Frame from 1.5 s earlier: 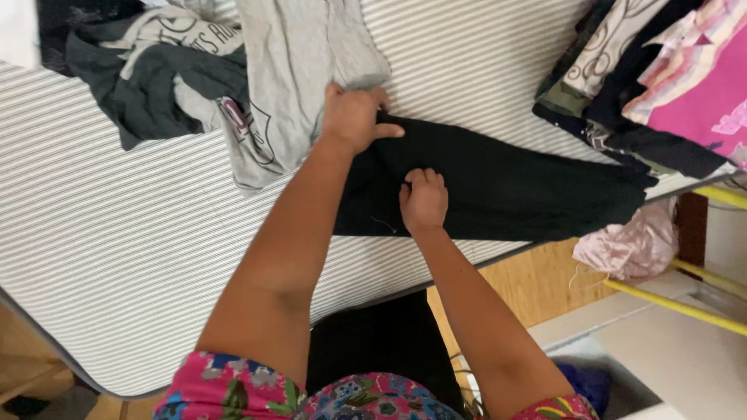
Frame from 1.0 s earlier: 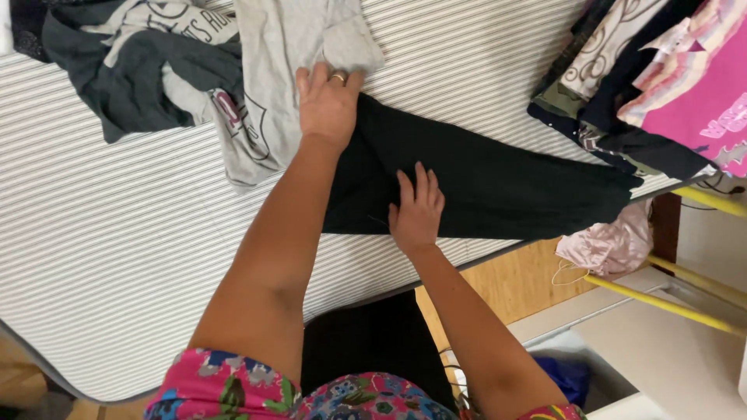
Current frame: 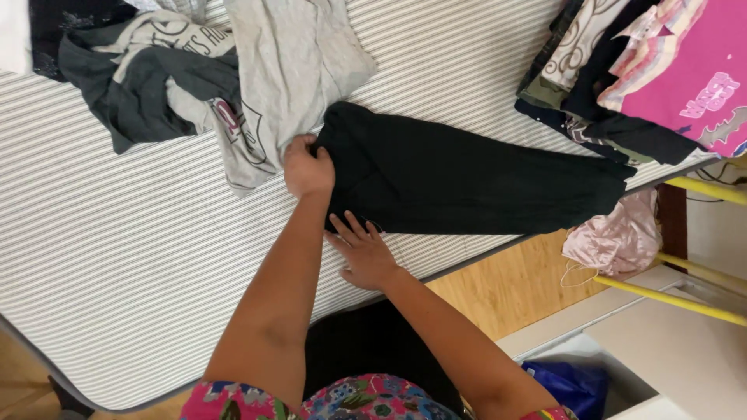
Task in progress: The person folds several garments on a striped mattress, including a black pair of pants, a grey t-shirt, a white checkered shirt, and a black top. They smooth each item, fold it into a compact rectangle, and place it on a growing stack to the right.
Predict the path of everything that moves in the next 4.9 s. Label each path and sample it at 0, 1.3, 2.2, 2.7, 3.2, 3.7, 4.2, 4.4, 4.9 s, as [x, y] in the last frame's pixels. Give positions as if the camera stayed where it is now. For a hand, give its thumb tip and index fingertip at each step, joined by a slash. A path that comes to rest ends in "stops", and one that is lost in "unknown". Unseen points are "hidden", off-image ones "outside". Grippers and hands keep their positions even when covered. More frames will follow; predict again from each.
black pants: [461, 177] [451, 190] [467, 185] [462, 189] [454, 190] [450, 187] [449, 191] [444, 196] [448, 199]
left hand: [323, 149]/[311, 140] [336, 223]/[326, 215] [335, 221]/[326, 209] [349, 221]/[338, 188] [417, 221]/[408, 182] [439, 214]/[433, 176] [459, 214]/[441, 171] [475, 219]/[458, 175] [486, 217]/[469, 171]
right hand: [344, 273]/[325, 231] [380, 270]/[389, 234] [442, 255]/[466, 227] [465, 241]/[487, 215] [493, 234]/[527, 214] [500, 219]/[525, 198] [524, 215]/[555, 195] [526, 210]/[555, 192] [563, 210]/[598, 202]

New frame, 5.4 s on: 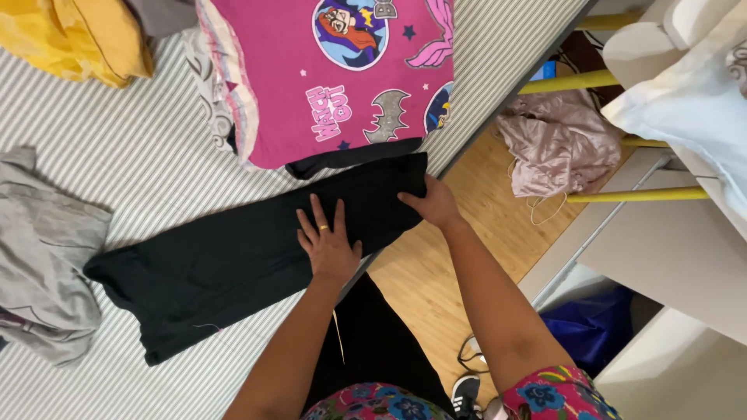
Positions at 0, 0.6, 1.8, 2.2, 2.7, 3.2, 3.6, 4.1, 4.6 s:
black pants: [266, 254] [290, 242] [276, 229] [284, 219] [319, 218] [264, 245] [258, 240] [253, 239] [239, 243]
left hand: [360, 245]/[339, 200] [365, 230]/[369, 221] [338, 253]/[294, 224] [314, 264]/[288, 238] [317, 245]/[313, 233] [264, 256]/[258, 236] [237, 260]/[220, 238] [234, 273]/[206, 252] [248, 259]/[236, 239]
right hand: [401, 197]/[414, 179] [435, 188]/[453, 170] [373, 194]/[389, 179] [381, 191]/[394, 184] [406, 189]/[420, 167] [312, 245]/[323, 213] [280, 263]/[292, 222] [272, 265]/[278, 225] [254, 247]/[253, 216]

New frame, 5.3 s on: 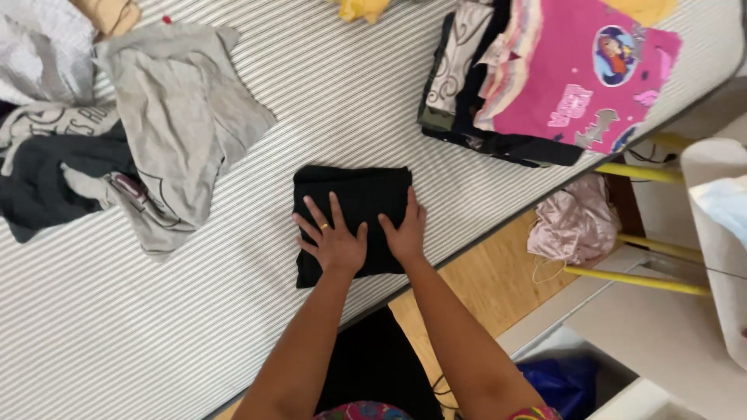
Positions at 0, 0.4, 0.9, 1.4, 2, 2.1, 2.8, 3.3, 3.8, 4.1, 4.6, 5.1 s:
black pants: [353, 222] [355, 227] [395, 235] [424, 224] [440, 230] [453, 233] [420, 216] [412, 179] [504, 179] [552, 122] [521, 125] [541, 116]
left hand: [367, 225]/[331, 195] [346, 194]/[337, 195] [366, 195]/[389, 200] [398, 230]/[423, 235] [383, 249]/[421, 249] [379, 251]/[419, 249] [357, 251]/[413, 246] [392, 244]/[472, 227] [509, 140]/[505, 143] [590, 100]/[555, 74] [549, 106]/[521, 86] [617, 126]/[619, 82]
right hand: [380, 214]/[411, 185] [366, 251]/[384, 205] [333, 350]/[336, 296] [433, 335]/[478, 261] [645, 280]/[637, 251] [648, 283]/[638, 258] [515, 292]/[577, 255] [526, 239]/[480, 229] [625, 200]/[625, 181] [688, 126]/[684, 114] [636, 111]/[650, 99] [621, 116]/[647, 86]

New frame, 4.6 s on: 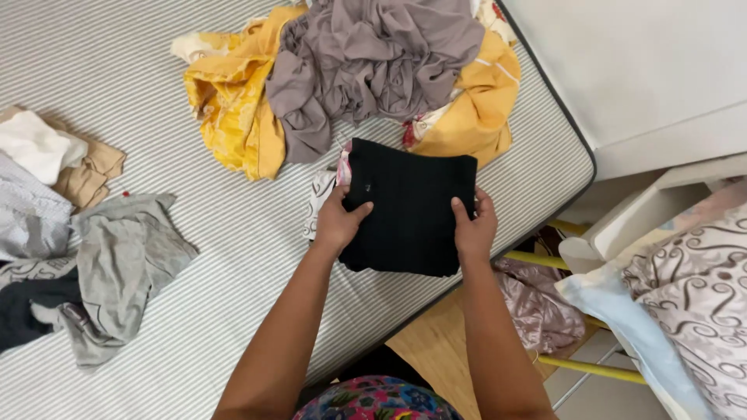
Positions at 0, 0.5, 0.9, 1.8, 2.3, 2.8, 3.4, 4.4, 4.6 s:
black pants: [409, 210] [414, 204] [416, 198] [406, 183] stops
grey printed t-shirt with dark sleeves: [96, 278] [96, 278] [96, 278] [96, 278] [96, 278] [59, 272] [157, 327] outside outside
left hand: [370, 206]/[354, 192] [420, 218]/[413, 185] [404, 218]/[394, 182] [202, 307]/[181, 277] [118, 352]/[79, 329] [94, 345]/[59, 341] [207, 364]/[215, 357] outside outside
right hand: [454, 200]/[469, 188] [430, 208]/[444, 184] [428, 206]/[444, 180] [223, 313]/[207, 284] [128, 362]/[111, 332] [109, 373]/[79, 343] [190, 394]/[173, 389] outside outside

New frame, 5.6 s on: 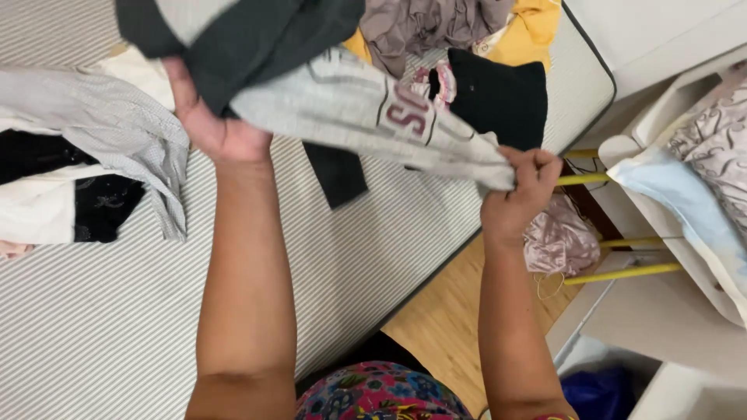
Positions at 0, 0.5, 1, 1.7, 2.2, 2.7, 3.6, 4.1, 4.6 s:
grey printed t-shirt with dark sleeves: [333, 99] [318, 221] [320, 239] [313, 250] [319, 252] [310, 255] [319, 258] [316, 255] [356, 218]
left hand: [166, 57]/[205, 5] [213, 282]/[218, 268] [269, 269]/[248, 255] [287, 238]/[285, 238] [317, 213]/[320, 182] [300, 204]/[274, 180] [240, 216]/[201, 200] [233, 217]/[217, 221] [228, 139]/[230, 142]
right hand: [507, 181]/[502, 154] [404, 282]/[386, 277] [379, 315]/[368, 301] [390, 237]/[398, 212] [381, 228]/[381, 204] [396, 215]/[406, 200] [429, 229]/[430, 228] [413, 236]/[416, 230] [500, 200]/[491, 199]

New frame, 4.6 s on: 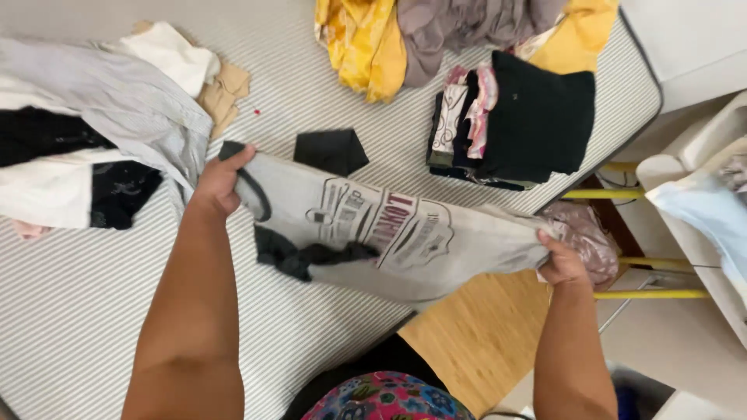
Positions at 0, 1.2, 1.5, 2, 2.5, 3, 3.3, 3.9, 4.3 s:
grey printed t-shirt with dark sleeves: [379, 233] [458, 117] [358, 188] [349, 217] [348, 225] [352, 233] stops
left hand: [252, 148]/[252, 149] outside [227, 195]/[202, 193] [208, 269]/[198, 257] [309, 272]/[305, 242] [364, 293]/[367, 258] [351, 272]/[347, 237] [327, 273]/[341, 237] [352, 288]/[359, 250]
right hand: [539, 232]/[527, 227] [656, 195]/[692, 165] [502, 241]/[518, 221] [484, 274]/[490, 268] [454, 281]/[461, 267] [460, 294]/[467, 281] [475, 283]/[474, 280] [508, 295]/[507, 289] [446, 306]/[456, 297]

